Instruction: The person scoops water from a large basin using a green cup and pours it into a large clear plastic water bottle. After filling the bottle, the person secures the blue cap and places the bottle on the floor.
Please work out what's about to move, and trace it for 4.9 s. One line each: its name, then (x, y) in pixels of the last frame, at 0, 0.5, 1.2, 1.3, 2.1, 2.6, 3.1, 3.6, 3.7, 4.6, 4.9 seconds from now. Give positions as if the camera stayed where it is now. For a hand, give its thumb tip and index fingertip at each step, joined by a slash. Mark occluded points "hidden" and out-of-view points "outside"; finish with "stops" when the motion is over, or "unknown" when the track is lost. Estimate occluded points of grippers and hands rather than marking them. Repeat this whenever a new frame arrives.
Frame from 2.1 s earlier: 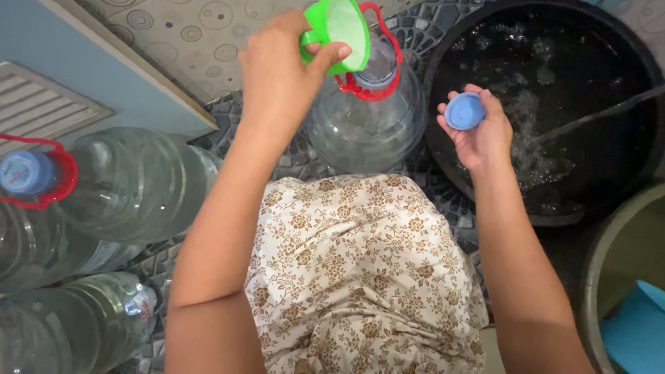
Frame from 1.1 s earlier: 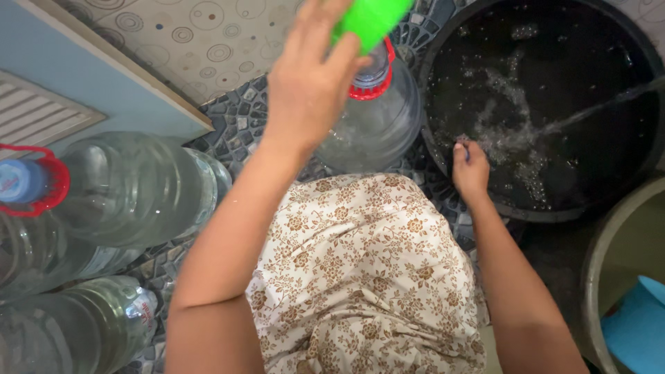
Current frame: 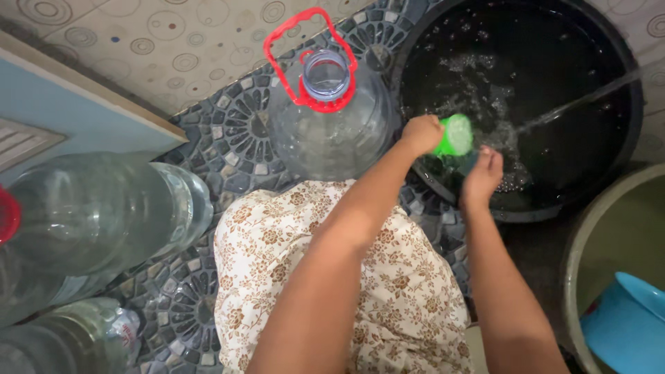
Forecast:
green plastic cup: (452, 136) (457, 58) (269, 53) (270, 51) (260, 37) (406, 39) (418, 112) (461, 119) (467, 105) (266, 52) (263, 48)
blue bottle cap: (462, 146) (456, 133) (408, 102) (413, 105) (418, 116) (435, 127) (488, 157) (487, 152) (487, 142) (420, 110) (425, 112)
left hand: (443, 128)/(436, 129) (430, 74)/(421, 72) (274, 66)/(233, 52) (276, 65)/(237, 48) (284, 74)/(257, 44) (394, 99)/(402, 82) (441, 133)/(438, 126) (451, 114)/(441, 120) (455, 101)/(442, 111) (271, 58)/(230, 44) (271, 61)/(233, 37)
right hand: (487, 147)/(482, 144) (477, 116)/(462, 112) (427, 78)/(413, 73) (430, 81)/(417, 75) (435, 94)/(423, 89) (453, 111)/(441, 105) (507, 145)/(501, 140) (509, 139)/(496, 135) (510, 128)/(495, 123) (436, 90)/(423, 85) (441, 93)/(428, 86)

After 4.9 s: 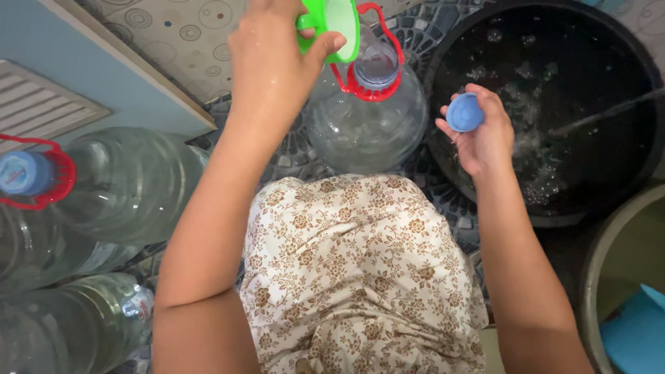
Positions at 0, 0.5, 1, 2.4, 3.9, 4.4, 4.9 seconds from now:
green plastic cup: (332, 27) (334, 19) (435, 26) (484, 37) (352, 18) (501, 77) (465, 154)
blue bottle cap: (464, 112) (460, 119) (478, 137) (505, 120) (487, 142) (507, 166) (525, 182)
left hand: (338, 40)/(307, 14) (350, 44)/(326, 14) (412, 68)/(417, 43) (455, 21)/(447, 37) (359, 50)/(343, 25) (486, 128)/(486, 113) (458, 152)/(453, 147)
right hand: (484, 94)/(471, 87) (479, 101)/(464, 94) (498, 122)/(483, 115) (532, 105)/(514, 99) (507, 128)/(493, 122) (528, 155)/(517, 149) (546, 173)/(536, 166)

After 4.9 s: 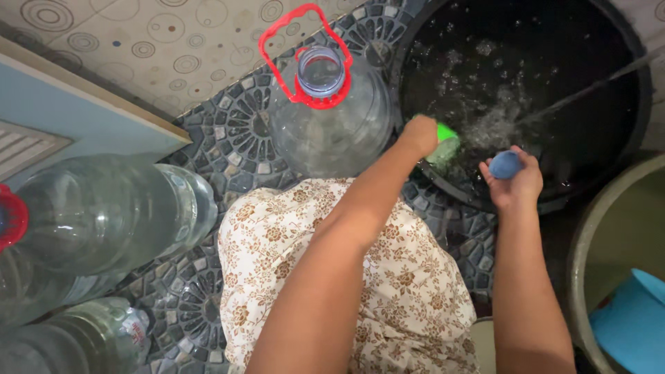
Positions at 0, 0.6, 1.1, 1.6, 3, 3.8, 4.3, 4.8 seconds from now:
green plastic cup: (444, 141) (451, 64) (281, 46) (278, 42) (436, 129) (356, 43) (278, 50) (273, 31)
blue bottle cap: (505, 164) (477, 128) (455, 125) (465, 134) (507, 160) (482, 131) (452, 120) (429, 114)
left hand: (436, 140)/(431, 135) (443, 79)/(404, 89) (285, 50)/(247, 14) (291, 64)/(256, 41) (447, 142)/(445, 136) (339, 44)/(312, 53) (289, 64)/(254, 42) (300, 64)/(257, 30)
right hand: (524, 153)/(514, 146) (499, 113)/(484, 104) (474, 109)/(459, 100) (484, 119)/(470, 111) (527, 150)/(516, 140) (503, 120)/(489, 110) (471, 103)/(456, 96) (446, 94)/(432, 87)

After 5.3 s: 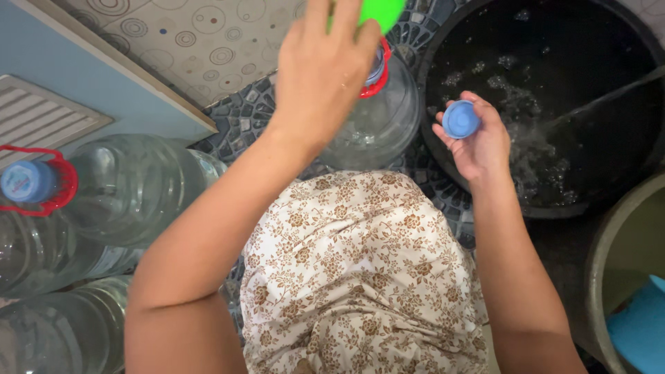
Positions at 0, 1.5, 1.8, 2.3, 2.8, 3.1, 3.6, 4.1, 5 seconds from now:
green plastic cup: (376, 11) (454, 56) (337, 36) (325, 25) (328, 9) (358, 4) (499, 68) (456, 129) (382, 48)
blue bottle cap: (460, 119) (509, 127) (487, 122) (495, 128) (488, 132) (488, 135) (511, 147) (534, 159) (504, 139)
left hand: (355, 53)/(361, 31) (441, 64)/(404, 73) (340, 36)/(300, 15) (335, 50)/(305, 15) (342, 45)/outside (333, 39)/(341, 13) (488, 110)/(489, 79) (451, 146)/(451, 140) (365, 42)/(338, 58)
right hand: (479, 103)/(466, 96) (533, 115)/(520, 104) (509, 109)/(495, 99) (515, 113)/(503, 106) (511, 119)/(496, 110) (508, 122)/(495, 113) (534, 137)/(521, 126) (558, 150)/(547, 140) (527, 129)/(514, 118)

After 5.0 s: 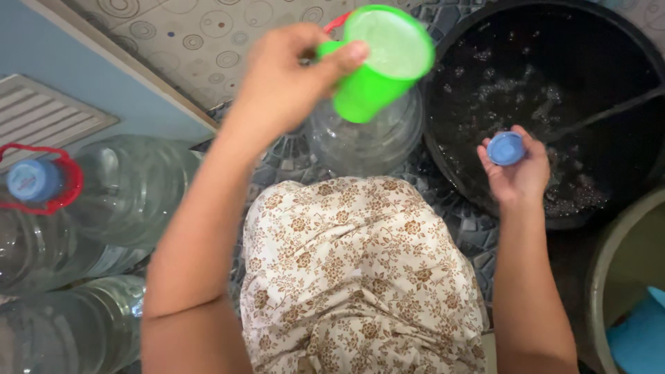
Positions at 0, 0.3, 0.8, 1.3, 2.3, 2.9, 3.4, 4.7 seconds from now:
green plastic cup: (380, 60) (329, 61) (326, 36) (318, 17) (461, 122) (502, 120) (377, 56) (344, 17)
blue bottle cap: (505, 149) (496, 143) (501, 150) (496, 153) (537, 173) (539, 164) (498, 149) hidden
left hand: (363, 55)/(337, 69) (333, 58)/(293, 60) (335, 51)/(300, 38) (343, 65)/(320, 38) (475, 148)/(476, 142) (489, 115)/(474, 126) (373, 49)/(341, 57) (348, 65)/(334, 44)
right hand: (528, 140)/(516, 128) (518, 132)/(505, 121) (523, 140)/(512, 130) (518, 142)/(506, 132) (562, 166)/(550, 154) (564, 155)/(553, 144) (519, 137)/(509, 127) (395, 68)/(390, 50)

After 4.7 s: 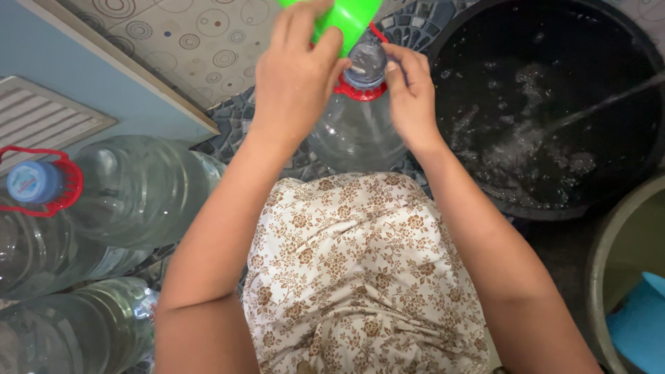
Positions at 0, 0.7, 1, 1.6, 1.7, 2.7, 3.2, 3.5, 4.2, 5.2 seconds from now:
green plastic cup: (341, 17) (500, 82) (467, 127) (512, 104) (512, 86) (328, 43) (325, 32) (343, 23) (464, 93) (482, 60)
blue bottle cap: hidden (498, 130) (503, 133) (514, 138) (507, 135) (405, 90) (402, 91) (401, 91) (520, 146) (508, 97)
left hand: (345, 64)/(331, 43) (483, 122)/(490, 112) (470, 158)/(468, 150) (496, 108)/(478, 121) (497, 104)/(459, 107) (332, 71)/(299, 49) (337, 74)/(315, 33) (337, 67)/(341, 40) (476, 118)/(479, 103) (454, 64)/(437, 80)
right hand: (392, 67)/(386, 49) (526, 108)/(506, 103) (502, 136)/(496, 129) (535, 113)/(520, 103) (517, 94)/(503, 84) (405, 64)/(395, 56) (403, 68)/(391, 60) (403, 67)/(390, 60) (534, 124)/(529, 121) (536, 69)/(517, 55)

